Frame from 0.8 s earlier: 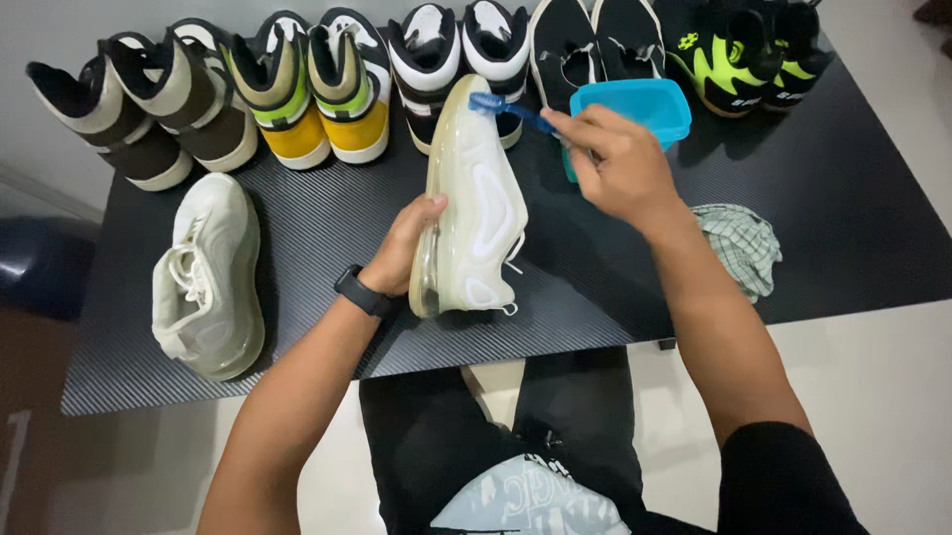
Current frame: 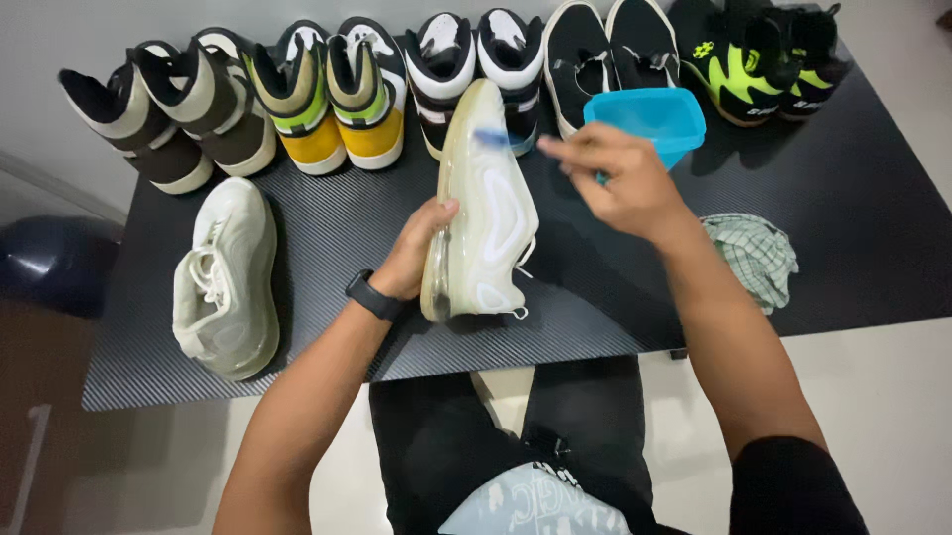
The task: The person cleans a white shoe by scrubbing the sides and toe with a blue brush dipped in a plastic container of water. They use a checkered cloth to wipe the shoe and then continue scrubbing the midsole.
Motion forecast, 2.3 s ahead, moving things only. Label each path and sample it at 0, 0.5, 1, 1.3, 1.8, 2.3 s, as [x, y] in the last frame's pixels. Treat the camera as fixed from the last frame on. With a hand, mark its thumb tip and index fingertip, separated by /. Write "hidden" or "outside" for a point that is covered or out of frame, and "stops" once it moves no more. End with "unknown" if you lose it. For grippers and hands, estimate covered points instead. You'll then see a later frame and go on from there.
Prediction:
white sneaker: [480, 205] [476, 198] [470, 193] [460, 189] [455, 185] [456, 183]
blue toothbrush: [533, 146] [528, 152] [535, 173] [530, 215] [522, 237] [508, 240]
left hand: [461, 196]/[475, 203] [456, 195]/[466, 202] [451, 185]/[462, 198] [440, 179]/[454, 192] [433, 172]/[443, 186] [432, 181]/[435, 191]
right hand: [568, 158]/[541, 144] [569, 162]/[542, 158] [574, 194]/[549, 183] [573, 224]/[541, 213] [566, 241]/[539, 236] [555, 251]/[518, 236]

